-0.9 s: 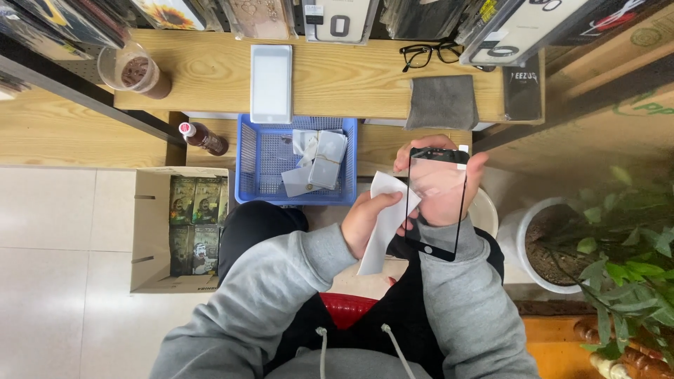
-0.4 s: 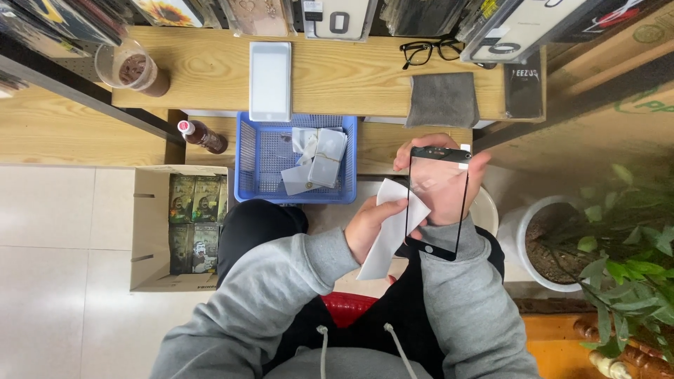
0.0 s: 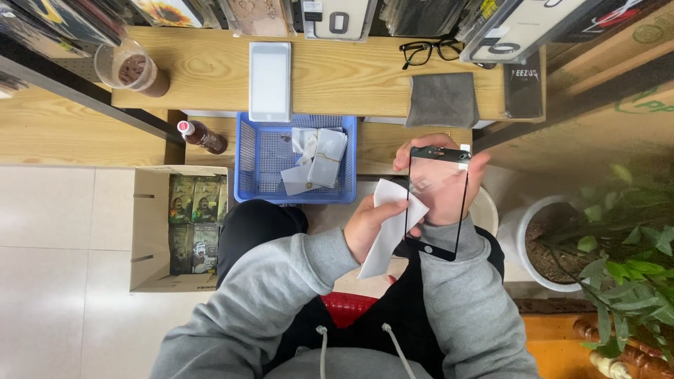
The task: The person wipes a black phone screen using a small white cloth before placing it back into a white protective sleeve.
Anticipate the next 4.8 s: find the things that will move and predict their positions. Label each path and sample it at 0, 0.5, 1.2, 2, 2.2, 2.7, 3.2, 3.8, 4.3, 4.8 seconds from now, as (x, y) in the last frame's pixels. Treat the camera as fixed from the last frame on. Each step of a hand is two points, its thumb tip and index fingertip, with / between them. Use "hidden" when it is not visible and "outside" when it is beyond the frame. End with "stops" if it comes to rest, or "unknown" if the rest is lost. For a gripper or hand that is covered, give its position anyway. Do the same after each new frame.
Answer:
black-framed glass phone screen: (436, 203) (434, 201) (432, 197) (432, 195) (432, 195) (431, 196) (430, 194) (428, 191) (420, 184) (477, 160)
white protective sleeve: (389, 223) (388, 221) (386, 219) (385, 219) (385, 219) (385, 219) (383, 219) (382, 216) (377, 205) (366, 204)
left hand: (408, 203)/(413, 204) (408, 199)/(408, 203) (405, 196)/(405, 200) (404, 194)/(404, 195) (404, 194)/(405, 193) (404, 193)/(405, 196) (403, 193)/(402, 198) (402, 191)/(400, 196) (394, 180)/(394, 182) (379, 178)/(368, 198)
right hand: (494, 158)/(416, 145) (498, 152)/(423, 118) (406, 145)/(408, 135) (398, 195)/(383, 164) (400, 196)/(380, 165) (396, 155)/(393, 156) (398, 186)/(391, 163) (401, 154)/(406, 157) (489, 145)/(412, 114) (558, 141)/(502, 95)

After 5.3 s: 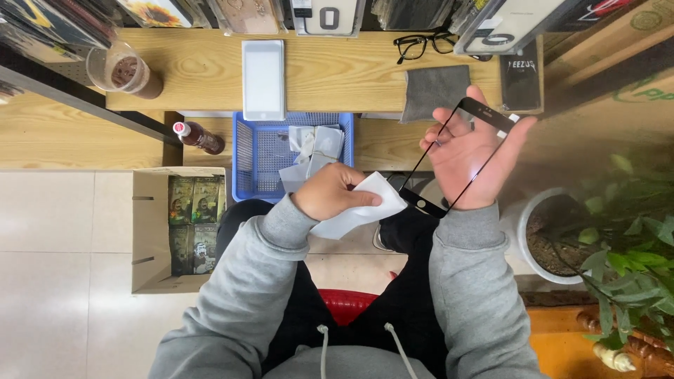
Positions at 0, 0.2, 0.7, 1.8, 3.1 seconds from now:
black-framed glass phone screen: (456, 158) (442, 165) (410, 171) hidden hidden
white protective sleeve: (360, 210) (368, 222) (375, 222) (331, 166) (322, 136)
left hand: (379, 200)/(377, 202) (388, 213)/(380, 218) (397, 204)/(389, 207) (311, 123)/(320, 139) (325, 112)/(317, 111)
right hand: (532, 126)/(470, 89) (513, 126)/(447, 96) (475, 124)/(423, 108) (322, 211)/(324, 218) (334, 168)/(337, 193)

